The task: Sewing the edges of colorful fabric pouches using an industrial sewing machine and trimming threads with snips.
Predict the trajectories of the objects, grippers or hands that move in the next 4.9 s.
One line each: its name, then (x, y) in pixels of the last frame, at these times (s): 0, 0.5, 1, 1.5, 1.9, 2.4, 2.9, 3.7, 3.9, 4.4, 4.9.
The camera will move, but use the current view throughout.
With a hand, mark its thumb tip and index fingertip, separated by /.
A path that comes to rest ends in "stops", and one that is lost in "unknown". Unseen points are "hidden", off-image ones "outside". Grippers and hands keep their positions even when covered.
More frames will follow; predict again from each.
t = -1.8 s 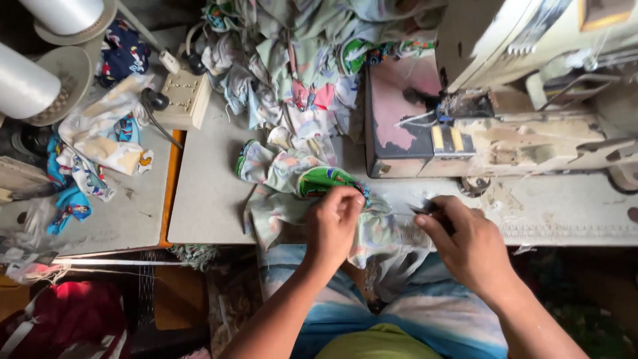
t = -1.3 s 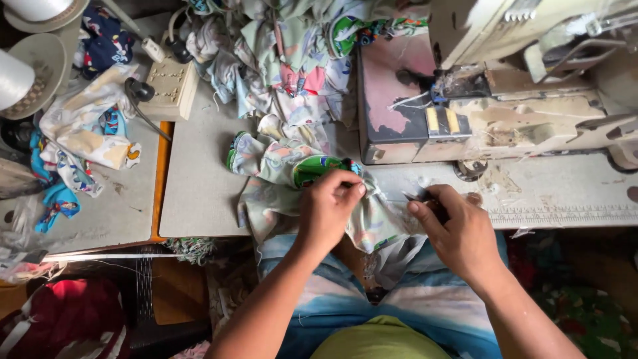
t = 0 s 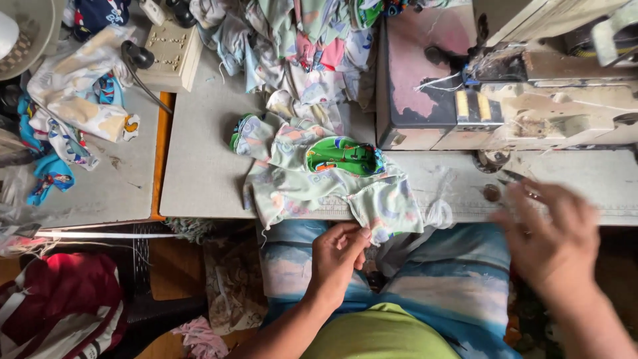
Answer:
green cartoon-print garment with pale inside: (324, 179) (300, 170) (318, 160) (331, 157) (323, 161) (316, 166) (319, 167) (323, 164) (324, 164) (419, 114) (411, 122)
left hand: (370, 231)/(373, 229) (305, 187)/(271, 157) (433, 227)/(435, 212) (439, 220)/(440, 218) (430, 233)/(415, 232) (364, 246)/(346, 252) (383, 256)/(383, 238) (372, 240)/(374, 230) (363, 241)/(368, 237) (452, 28)/(433, 41) (449, 42)/(445, 38)
right hand: (490, 208)/(509, 189) (457, 276)/(454, 261) (425, 237)/(423, 228) (443, 249)/(448, 221) (424, 250)/(428, 253) (414, 249)/(403, 250) (419, 266)/(411, 254) (414, 258)/(411, 236) (423, 255)/(419, 237) (458, 120)/(434, 144) (469, 137)/(451, 162)

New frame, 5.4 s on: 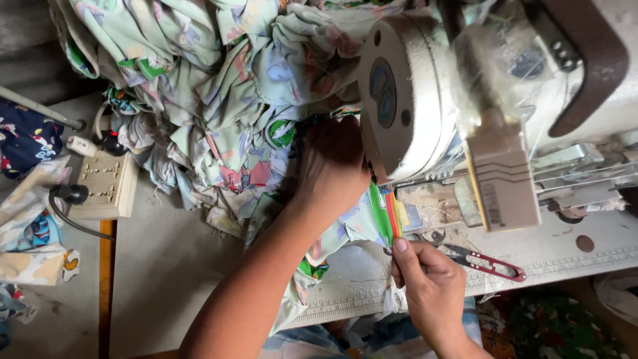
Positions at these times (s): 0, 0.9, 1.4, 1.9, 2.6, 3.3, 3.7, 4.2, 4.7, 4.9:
green cartoon-print garment with pale inside: (344, 231) (321, 226) (315, 253) (299, 293) (334, 250) (372, 242) (372, 217) (368, 210) (354, 210) (354, 209)
left hand: (363, 147)/(357, 153) (371, 173)/(365, 165) (378, 195)/(361, 196) (388, 230)/(372, 221) (363, 218)/(364, 200) (383, 260)/(373, 242) (363, 235)/(369, 255) (400, 244)/(380, 264) (403, 241)/(396, 233) (389, 241)/(382, 234)
right hand: (399, 242)/(393, 274) (396, 235)/(392, 204) (396, 212)/(386, 196) (370, 245)/(374, 245) (388, 284)/(388, 292) (389, 291)/(390, 286) (382, 273)/(379, 259) (388, 260)/(386, 248) (395, 244)/(393, 229) (399, 249)/(393, 227)

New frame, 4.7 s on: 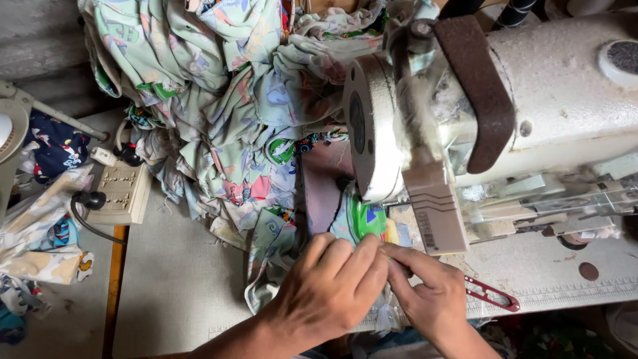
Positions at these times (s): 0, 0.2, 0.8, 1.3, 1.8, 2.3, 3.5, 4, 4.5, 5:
green cartoon-print garment with pale inside: (344, 227) (344, 226) (324, 260) (328, 280) (307, 265) (315, 302) (309, 307) (339, 302) (339, 281) (308, 289)
red-handled thread snips: (484, 292) (484, 292) (484, 292) (484, 292) (459, 291) (441, 261) (380, 300) (393, 300) (351, 284) (397, 332)
left hand: (382, 260)/(378, 252) (372, 260)/(367, 252) (332, 177)/(343, 158) (355, 194)/(351, 202) (291, 191)/(285, 188) (321, 234)/(310, 240) (333, 316)/(326, 279) (337, 262)/(340, 266) (335, 284)/(343, 276) (351, 299)/(345, 296)
right hand: (386, 262)/(384, 247) (389, 267)/(383, 245) (610, 315)/(579, 290) outside/(637, 278) (470, 299)/(464, 278) (431, 269)/(442, 231) (345, 290)/(351, 286) (379, 304)/(393, 275) (358, 286)/(364, 276) (376, 297)/(377, 285)

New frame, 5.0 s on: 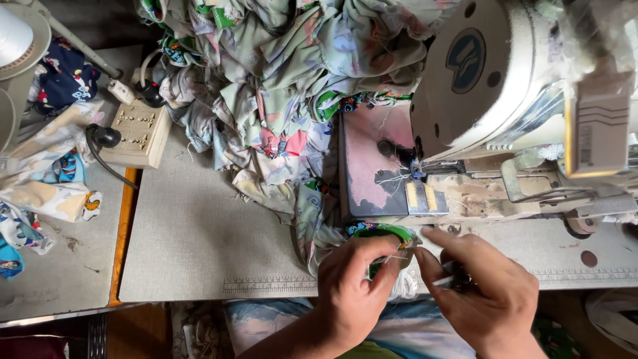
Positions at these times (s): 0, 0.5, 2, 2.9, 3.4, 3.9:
green cartoon-print garment with pale inside: (354, 237) (348, 240) (363, 245) (284, 341) outside outside
red-handled thread snips: (454, 276) (456, 264) (443, 250) (523, 244) stops
left hand: (395, 251)/(394, 245) (407, 260)/(408, 236) (414, 262)/(417, 262) outside outside outside
right hand: (421, 250)/(425, 237) (428, 255)/(427, 256) (443, 260)/(452, 253) (390, 263)/(402, 233) outside outside

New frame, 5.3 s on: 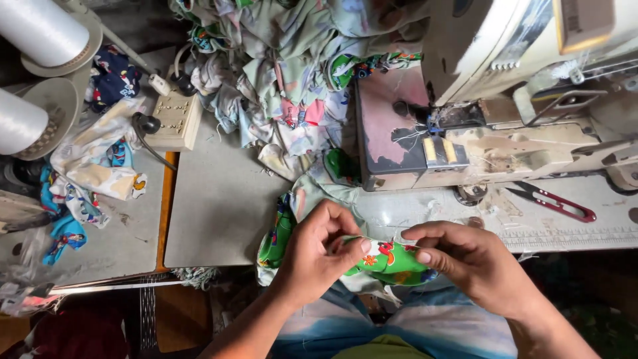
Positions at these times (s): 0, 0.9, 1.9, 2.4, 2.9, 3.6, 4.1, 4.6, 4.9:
green cartoon-print garment with pale inside: (344, 239) (344, 234) (368, 267) (384, 206) (385, 195) (385, 185) (384, 162) (387, 179) (370, 183)
left hand: (366, 243)/(352, 237) (373, 268)/(384, 256) (346, 288)/(357, 281) (411, 109)/(401, 110) (414, 94)/(419, 83) (407, 56)/(410, 65) (350, 187)/(341, 197) (517, 313)/(494, 273) (311, 210)/(313, 205)
right hand: (420, 257)/(405, 240) (411, 281)/(415, 251) (433, 290)/(434, 273) (432, 192)/(430, 223) (435, 205)/(419, 220) (430, 206)/(420, 228) (461, 170)/(448, 173) (328, 195)/(322, 189) (312, 167)/(319, 167)

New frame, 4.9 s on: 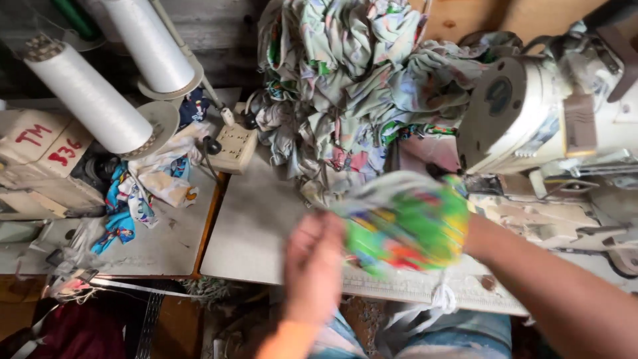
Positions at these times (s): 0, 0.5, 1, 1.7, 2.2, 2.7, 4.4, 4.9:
green cartoon-print garment with pale inside: (399, 224) (417, 201) (407, 259) (400, 272) (383, 270) (375, 265) (383, 270) (392, 270)
left hand: (350, 237)/(350, 234) (379, 166)/(382, 245) unknown
right hand: (349, 204)/(354, 205) (425, 277)/(451, 270) (462, 236)/(453, 241) (457, 242)/(439, 246) (444, 247)/(424, 239) (446, 251)/(431, 244) (450, 244)/(431, 245) (450, 244)/(432, 246)

